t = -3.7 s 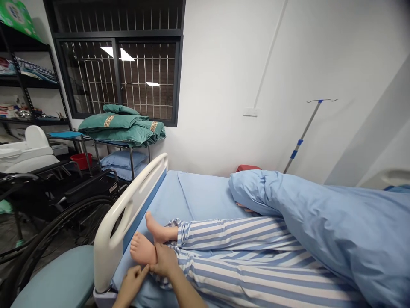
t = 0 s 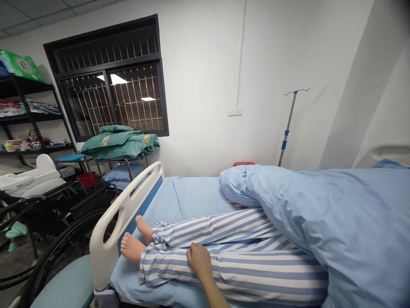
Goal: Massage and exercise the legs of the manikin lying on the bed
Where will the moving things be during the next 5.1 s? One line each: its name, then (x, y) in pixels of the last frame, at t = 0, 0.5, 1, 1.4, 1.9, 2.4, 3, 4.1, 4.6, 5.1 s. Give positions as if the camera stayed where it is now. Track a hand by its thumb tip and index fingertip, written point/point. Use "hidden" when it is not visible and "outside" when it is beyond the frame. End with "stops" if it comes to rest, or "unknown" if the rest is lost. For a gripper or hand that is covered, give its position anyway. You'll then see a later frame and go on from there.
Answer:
manikin in striped pajamas: (247, 254) (247, 254) (247, 254) (247, 247) (241, 247) (236, 246) (238, 247) (235, 246) (234, 246) (232, 247)
right hand: (192, 249)/(192, 250) (192, 248)/(192, 250) (193, 248)/(192, 250) (193, 249)/(191, 252) (182, 240)/(181, 238) (172, 213)/(174, 218) (174, 212)/(175, 219) (179, 208)/(183, 214) unknown

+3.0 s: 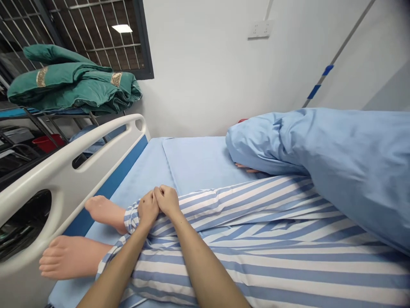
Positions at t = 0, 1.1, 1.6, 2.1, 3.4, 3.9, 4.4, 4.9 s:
manikin in striped pajamas: (256, 229) (254, 230) (248, 226) (245, 227) (259, 230) (261, 230) (261, 228) (266, 231)
left hand: (156, 192)/(159, 198) (165, 185)/(168, 192) (166, 185)/(169, 194) (169, 186)/(171, 195) (182, 181)/(183, 190) (187, 183)/(186, 192) (198, 174)/(199, 182) (201, 180)/(204, 189)
right hand: (158, 188)/(160, 198) (164, 185)/(172, 194) unknown

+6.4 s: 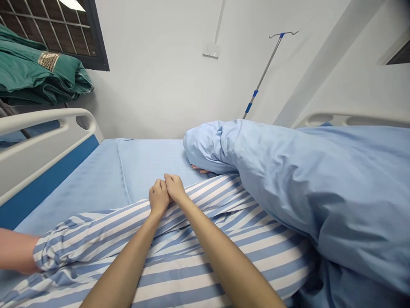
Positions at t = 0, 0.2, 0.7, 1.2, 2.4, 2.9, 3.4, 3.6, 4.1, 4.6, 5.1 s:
manikin in striped pajamas: (217, 227) (218, 226) (224, 227) (224, 228) (228, 227) (227, 225) (229, 227) (230, 227) (228, 223) (232, 221) (226, 222)
left hand: (163, 181)/(166, 189) (167, 183)/(167, 191) (176, 173)/(176, 180) (177, 177)/(179, 185) (195, 170)/(196, 177) (197, 174)/(199, 182) (201, 173)/(203, 180) (203, 162)/(207, 168) (209, 169)/(210, 175) (211, 164)/(214, 170) (216, 169)/(217, 175)
right hand: (166, 173)/(169, 183) (172, 175)/(175, 186) (181, 171)/(180, 182) (182, 171)/(181, 182) (201, 166)/(200, 176) (199, 167)/(201, 177) (205, 167)/(205, 177) (210, 164)/(209, 174) (215, 163)/(212, 170) (218, 163)/(216, 172) (225, 162)/(222, 168)

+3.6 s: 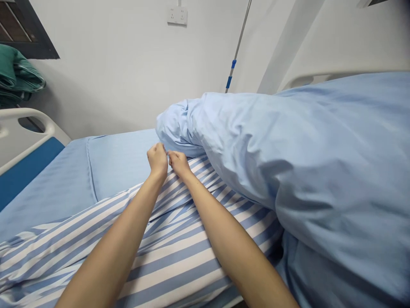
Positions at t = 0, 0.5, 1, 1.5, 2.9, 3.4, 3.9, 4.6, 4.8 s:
manikin in striped pajamas: (193, 214) (193, 210) (198, 206) (193, 209) (153, 220) (139, 227) (138, 226) (137, 229) (138, 230)
left hand: (162, 149)/(167, 155) (173, 156)/(175, 163) (173, 150)/(177, 156) (180, 155)/(184, 161) (36, 227)/(42, 229) (34, 227)/(41, 229) (30, 209)/(47, 213) (50, 211)/(63, 213) (51, 209)/(64, 212)
right hand: (170, 151)/(171, 162) (172, 148)/(173, 157) (180, 148)/(180, 158) (187, 145)/(187, 153) (162, 163)/(161, 169) (50, 213)/(63, 218) (45, 209)/(50, 222) (45, 203)/(50, 213) (44, 204)/(53, 215)

